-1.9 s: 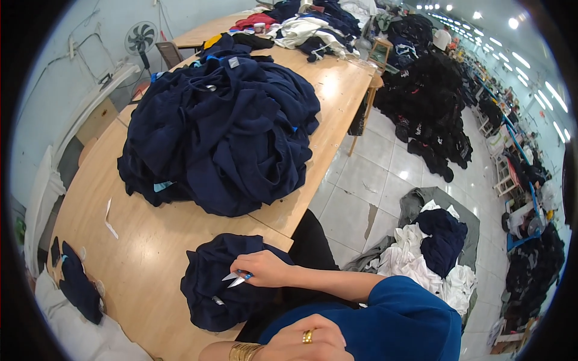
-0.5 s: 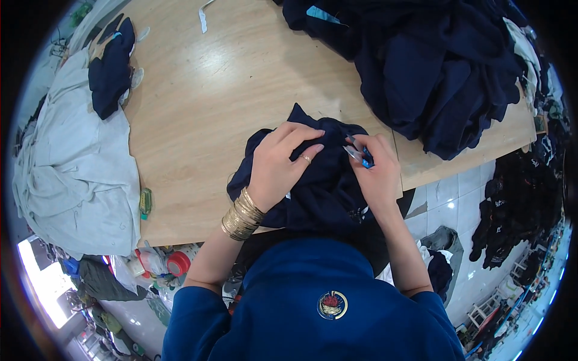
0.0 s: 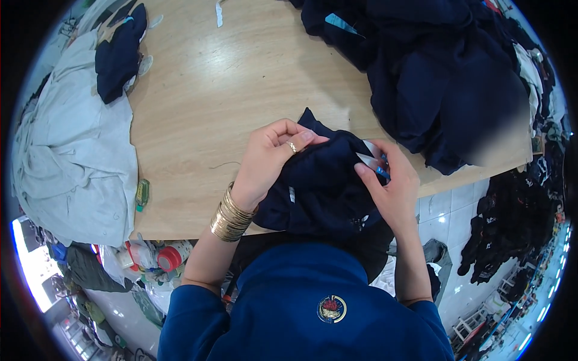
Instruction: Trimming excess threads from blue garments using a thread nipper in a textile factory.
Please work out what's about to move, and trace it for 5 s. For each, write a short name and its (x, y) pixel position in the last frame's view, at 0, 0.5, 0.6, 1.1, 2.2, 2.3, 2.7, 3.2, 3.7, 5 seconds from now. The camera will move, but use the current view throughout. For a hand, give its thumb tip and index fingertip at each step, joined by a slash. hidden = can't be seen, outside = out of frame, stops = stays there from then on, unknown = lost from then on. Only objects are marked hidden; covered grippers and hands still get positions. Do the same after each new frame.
navy blue shorts: (321, 180) (319, 188) (318, 188) (321, 188) (309, 186) (308, 186) (307, 185) (310, 186) (306, 179) (323, 182)
blue-handled thread nipper: (377, 163) (345, 147) (344, 147) (343, 145) (323, 142) (321, 139) (327, 137) (323, 138) (362, 118) (355, 135)
left hand: (307, 132)/(312, 137) (315, 137)/(318, 145) (316, 138)/(318, 146) (322, 137)/(324, 144) (287, 150)/(286, 146) (287, 143)/(286, 144) (286, 131)/(293, 136) (296, 135)/(302, 139) (273, 111)/(280, 113) (330, 120)/(322, 117)
right hand: (359, 166)/(371, 149) (343, 156)/(361, 144) (343, 155)/(361, 143) (343, 154)/(356, 140) (321, 152)/(338, 138) (319, 147)/(335, 135) (324, 145)/(336, 132) (323, 145)/(334, 133) (351, 126)/(362, 115) (355, 142)/(363, 130)

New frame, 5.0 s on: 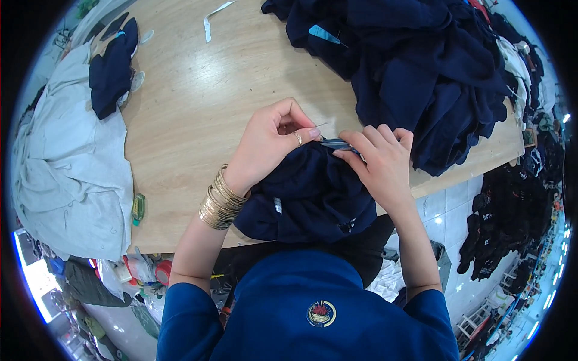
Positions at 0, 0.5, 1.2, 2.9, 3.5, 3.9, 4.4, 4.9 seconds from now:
navy blue shorts: (312, 191) (312, 194) (297, 188) (294, 198) (294, 197) (294, 197) (294, 197) (299, 190)
blue-handled thread nipper: (340, 144) (336, 145) (394, 154) (303, 171) (306, 157) (304, 157) (304, 158) (334, 167)
left hand: (314, 131)/(306, 128) (319, 135)/(310, 133) (186, 231)/(186, 223) (272, 152)/(281, 153) (274, 156)/(282, 155) (273, 156)/(280, 156) (273, 157)/(280, 157) (257, 162)/(245, 140)
right hand: (341, 150)/(348, 139) (341, 150)/(347, 140) (375, 158)/(385, 136) (305, 173)/(321, 159) (307, 164)/(319, 153) (306, 164)/(318, 151) (305, 165)/(316, 152) (325, 165)/(333, 148)

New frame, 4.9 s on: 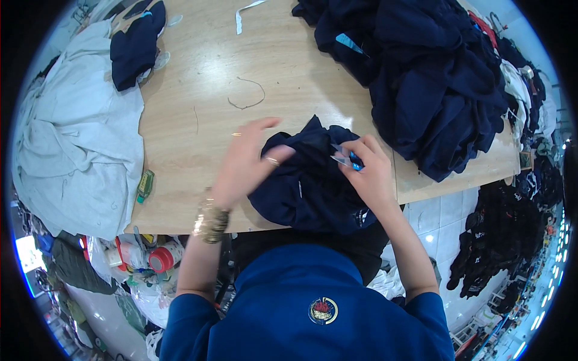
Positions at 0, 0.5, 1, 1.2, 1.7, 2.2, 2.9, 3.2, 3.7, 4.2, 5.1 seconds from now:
navy blue shorts: (313, 180) (339, 179) (350, 185) (348, 187) (342, 181) (340, 185) (359, 191) (359, 190) (347, 189) (345, 189) (313, 179)
blue-handled thread nipper: (350, 160) (402, 153) (416, 139) (409, 136) (417, 173) (373, 196) (413, 163) (418, 169) (383, 167) (377, 163) (372, 190)
left hand: (281, 148)/(272, 125) (325, 151)/(336, 133) (346, 181)/(339, 157) (336, 182)/(342, 157) (336, 167)/(338, 139) (352, 168)/(342, 146) (360, 166)/(370, 150) (362, 158)/(363, 150) (356, 142)/(352, 140) (359, 147)/(359, 144) (228, 176)/(224, 171)
right hand: (342, 157)/(350, 142) (381, 149)/(387, 145) (391, 143)/(386, 141) (383, 141)/(380, 139) (387, 157)/(400, 147) (365, 171)/(373, 161) (392, 163)/(387, 167) (394, 166)/(391, 168) (377, 174)/(391, 165) (372, 169)/(387, 163) (355, 190)/(358, 174)

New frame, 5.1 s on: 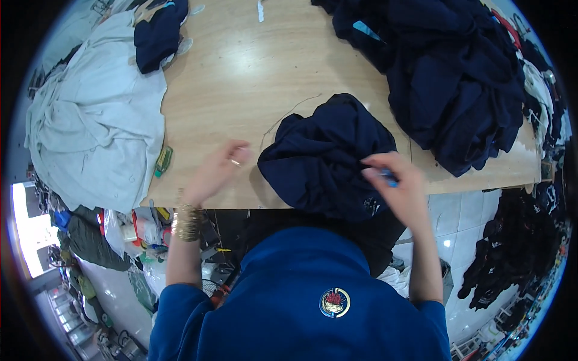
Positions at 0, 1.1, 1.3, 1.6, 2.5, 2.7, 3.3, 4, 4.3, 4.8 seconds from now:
navy blue shorts: (327, 160) (340, 149) (342, 151) (344, 152) (319, 142) (319, 142) (334, 159) (309, 127) (311, 137) (319, 145)
blue-handled thread nipper: (387, 175) (365, 176) (396, 157) (394, 165) (333, 222) (332, 219) (434, 137) (374, 120) (417, 96) (382, 102)
left hand: (243, 152)/(241, 148) (314, 168)/(316, 124) (303, 168)/(316, 143) (313, 169)/(324, 148) (323, 224)/(326, 153) (332, 230)/(340, 158) (345, 122)/(357, 111) (295, 81)/(302, 65) (284, 106)/(295, 85) (298, 151)/(293, 125)
right hand: (369, 174)/(374, 157) (344, 167)/(353, 165) (372, 152)/(376, 157) (370, 156)/(373, 161) (305, 233)/(304, 215) (311, 229)/(310, 216) (409, 137)/(410, 131) (364, 113)/(363, 122) (386, 88)/(386, 83) (359, 105)/(363, 107)

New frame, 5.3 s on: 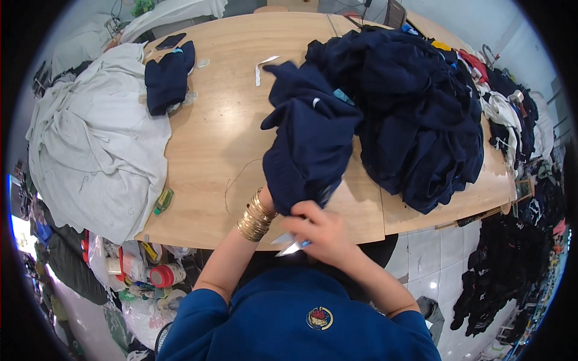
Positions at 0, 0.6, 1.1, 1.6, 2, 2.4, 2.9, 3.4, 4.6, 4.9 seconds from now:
navy blue shorts: (307, 140) (279, 143) (329, 171) (328, 143) (321, 165) (322, 174) (318, 197) (311, 192) (327, 193) (326, 192)
blue-handled thread nipper: (293, 244) (316, 196) (402, 153) (444, 121) (456, 139) (453, 142) (414, 169) (367, 226) stops
left hand: (310, 169)/(308, 143) (293, 164)/(293, 139) (297, 192)/(308, 161) (235, 111)/(248, 95) (227, 125)/(234, 131) (234, 143)/(241, 141) (309, 224)/(314, 219) (316, 212)/(320, 209) (336, 217)/(338, 216) (336, 216)/(338, 218)
right hand: (303, 227)/(290, 216) (286, 221)/(290, 184) (377, 158)/(371, 145) (432, 122)/(431, 113) (444, 156)/(443, 138) (440, 160)/(437, 142) (400, 182)/(395, 173) (346, 218)/(348, 208) (355, 236)/(370, 225) (351, 234)/(370, 224)

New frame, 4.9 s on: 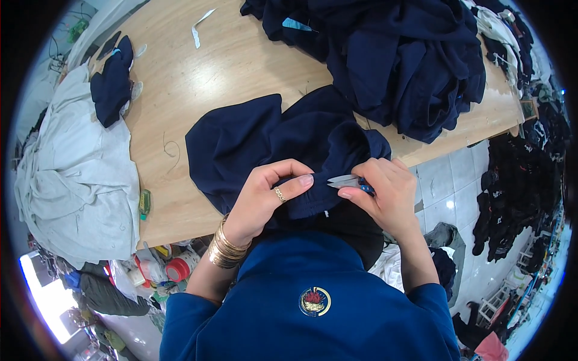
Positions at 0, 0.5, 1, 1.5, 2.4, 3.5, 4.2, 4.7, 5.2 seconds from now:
left hand: (310, 180)/(314, 179) (312, 181)/(318, 180) (313, 184)/(318, 182) (301, 170)/(306, 167) (301, 172)/(304, 167) (301, 173)/(304, 167) (305, 176)/(305, 170) (304, 175)/(304, 168) (312, 181)/(309, 164)
right hand: (334, 197)/(358, 178) (337, 195)/(363, 179) (336, 194)/(361, 179) (332, 200)/(358, 184) (338, 204)/(363, 188) (334, 196)/(361, 186) (336, 199)/(362, 193) (335, 194)/(358, 189) (338, 188)/(345, 184)

